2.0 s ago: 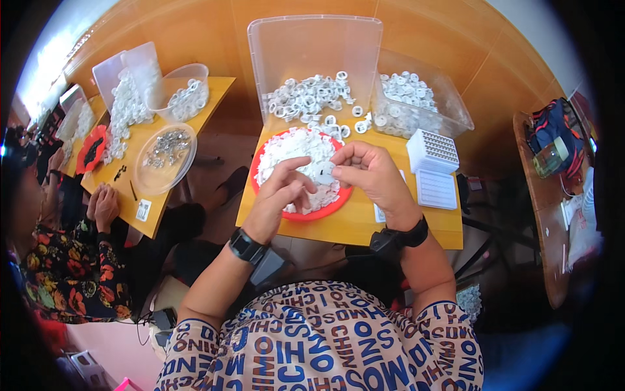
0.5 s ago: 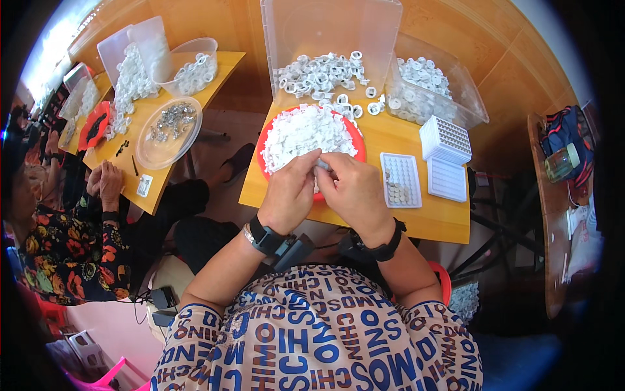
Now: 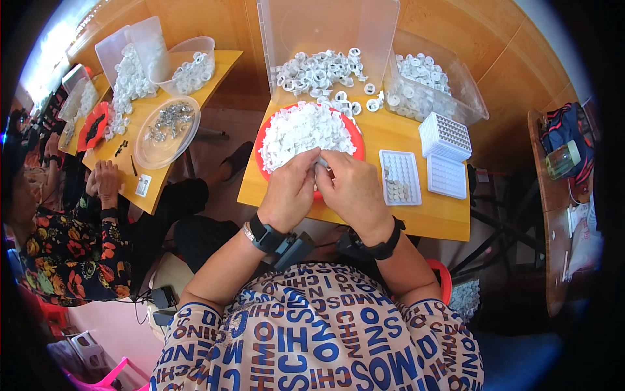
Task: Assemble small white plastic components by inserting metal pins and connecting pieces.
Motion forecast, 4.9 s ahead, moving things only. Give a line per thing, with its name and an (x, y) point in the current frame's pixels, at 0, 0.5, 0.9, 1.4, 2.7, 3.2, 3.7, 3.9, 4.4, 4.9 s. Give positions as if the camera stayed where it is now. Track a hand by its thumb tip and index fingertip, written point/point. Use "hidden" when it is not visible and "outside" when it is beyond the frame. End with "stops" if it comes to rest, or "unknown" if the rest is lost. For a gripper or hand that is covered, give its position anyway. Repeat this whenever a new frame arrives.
round white plastic housing: (321, 163) (318, 166) (313, 159) (308, 164) (310, 160) (310, 172) stops
left hand: (307, 171)/(317, 151) (307, 173)/(317, 151) (303, 164)/(314, 153) (297, 155)/(311, 152) (311, 164)/(315, 150) (311, 178)/(316, 161) (317, 180)/(323, 165) (318, 179)/(323, 165) (313, 180)/(314, 160) (316, 182)/(318, 164)
right hand: (322, 167)/(327, 164) (322, 167)/(324, 163) (323, 165)/(324, 157) (316, 162)/(315, 161) (323, 163)/(321, 153) (321, 172)/(318, 166) (325, 172)/(320, 169) (325, 172)/(321, 169) (323, 169)/(321, 164) (322, 180)/(325, 165)

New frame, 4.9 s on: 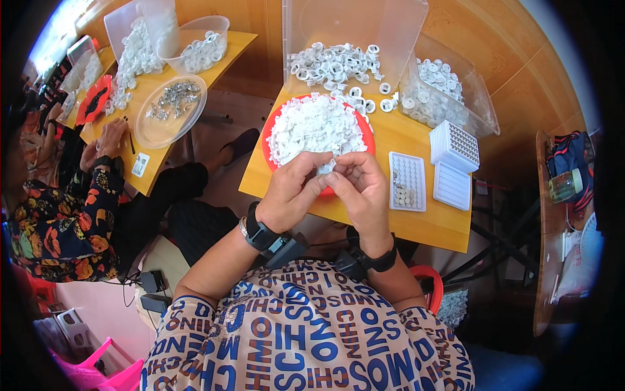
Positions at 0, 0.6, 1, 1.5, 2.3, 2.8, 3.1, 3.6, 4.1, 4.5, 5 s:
left hand: (326, 178)/(329, 160) (330, 181)/(333, 162) (319, 169)/(328, 154) (331, 168)/(338, 151) (320, 171)/(332, 154) (322, 173)/(332, 157) (323, 175)/(330, 160) (314, 160)/(331, 157) (307, 152)/(328, 160) (311, 150)/(329, 156) (316, 156)/(328, 160)
right hand: (333, 177)/(337, 162) (336, 173)/(336, 165) (329, 164)/(327, 162) (340, 154)/(335, 156) (333, 166)/(329, 161) (333, 167)/(329, 163) (334, 167)/(327, 163) (346, 161)/(345, 147) (326, 180)/(332, 167) (327, 178)/(338, 163) (322, 185)/(335, 167)

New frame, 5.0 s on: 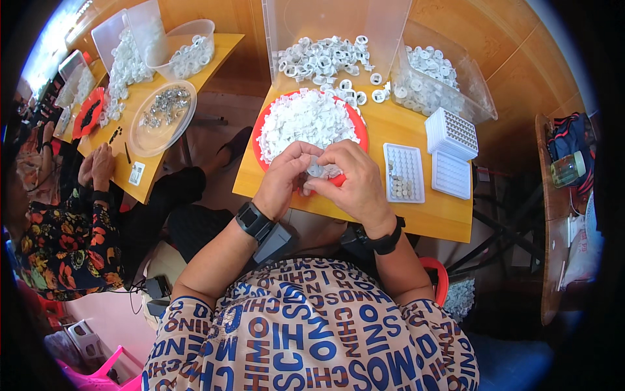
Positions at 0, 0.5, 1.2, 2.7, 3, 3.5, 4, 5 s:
round white plastic housing: (315, 167) (317, 171) (316, 169) (314, 157) (313, 157) (318, 155) (313, 152) (305, 153)
left hand: (306, 153)/(319, 157) (309, 157)/(320, 161) (307, 154)/(319, 158) (308, 162)/(318, 151) (306, 159)/(316, 147) (307, 160)/(322, 144) (302, 152)/(313, 141) (293, 146)/(312, 154)
right hand: (314, 182)/(326, 164) (312, 184)/(327, 169) (314, 181)/(329, 165) (320, 161)/(323, 156) (319, 163)/(322, 160) (319, 156)/(324, 154) (318, 163)/(323, 154) (313, 163)/(316, 156)

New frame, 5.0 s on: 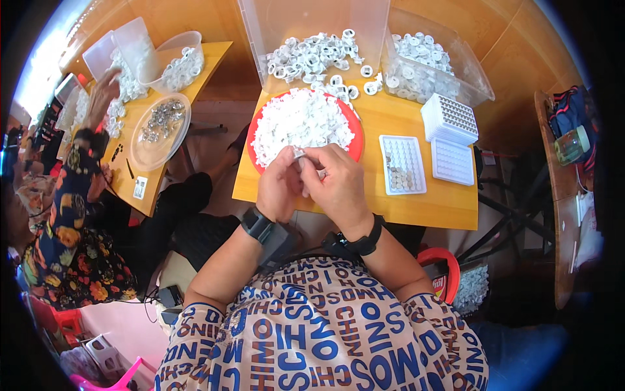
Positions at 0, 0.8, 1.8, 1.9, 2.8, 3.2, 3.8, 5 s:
round white plastic housing: (298, 153) (285, 155) (285, 158) (285, 159) (293, 156) (291, 159) (287, 160) (329, 126)
left hand: (286, 148)/(306, 153) (269, 155)/(292, 150) (275, 159)/(294, 151) (275, 159)/(294, 151) (278, 152)/(302, 151) (277, 159)/(301, 152) (279, 168)/(292, 146) (313, 129)/(322, 116)
right hand: (306, 163)/(308, 155) (298, 163)/(298, 151) (300, 163)/(297, 150) (300, 163)/(298, 150) (307, 162)/(307, 150) (304, 166)/(304, 156) (307, 169)/(304, 155) (341, 141)/(352, 135)

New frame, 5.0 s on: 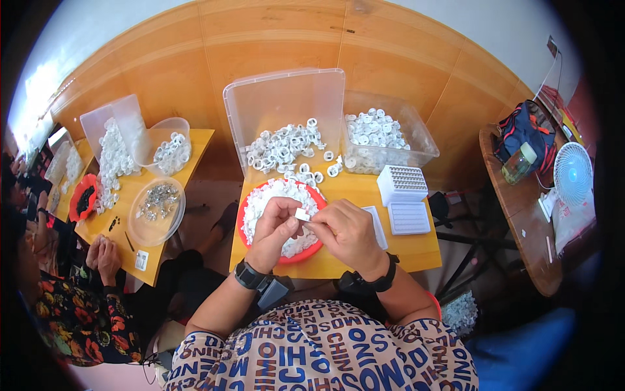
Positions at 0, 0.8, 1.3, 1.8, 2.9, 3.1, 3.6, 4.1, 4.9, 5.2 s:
round white plastic housing: (303, 215) (292, 202) (303, 208) (297, 208) hidden hidden hidden hidden hidden hidden
white plastic ring housing: (333, 171) (333, 171) (333, 171) (333, 171) (333, 171) (333, 171) (328, 188) (321, 209) (309, 245) (319, 245)
left hand: (292, 219)/(298, 207) (292, 208)/(294, 201) (304, 212)/(305, 206) (294, 213)/(297, 206) (203, 224)/(202, 216) (210, 229)/(211, 223) (198, 235)/(200, 230) (215, 216)/(225, 212) (185, 198)/(197, 187) (148, 196)/(156, 181)
right hand: (313, 224)/(320, 221) (307, 207)/(303, 199) (315, 205)/(311, 199) (309, 215)/(310, 209) (354, 173)/(354, 172) (339, 171)/(339, 168) (333, 169)/(332, 167) (324, 210)/(322, 204) (312, 243)/(310, 235) (321, 243)/(321, 238)

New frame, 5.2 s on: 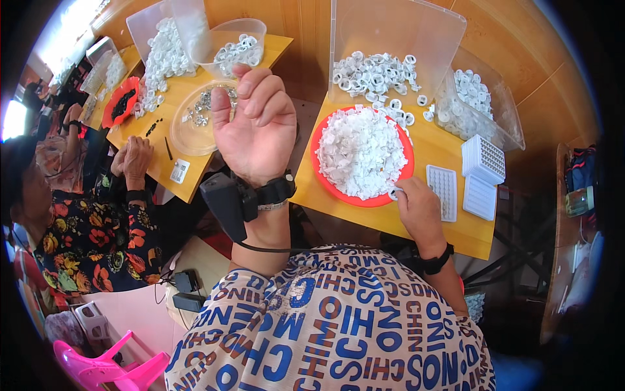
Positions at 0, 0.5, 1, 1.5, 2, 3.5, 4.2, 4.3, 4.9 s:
white plastic ring housing: (395, 194) (416, 169) (386, 160) hidden hidden hidden hidden hidden hidden
left hand: (212, 89)/(232, 68) (207, 100)/(221, 82) (213, 87)/(232, 70) (226, 62)/(235, 46) (249, 65)/(267, 46) (254, 66)/(277, 48) (261, 73)/(287, 61) (265, 74)/(292, 63) (266, 108)/(288, 107)
right hand: (399, 192)/(400, 187) (420, 168)/(421, 165) (382, 170)/(382, 154) (302, 213)/(298, 169) (298, 200)/(322, 173) (340, 177)/(325, 164) (323, 198)/(345, 159) (324, 195)/(346, 159) (404, 159)/(402, 152)

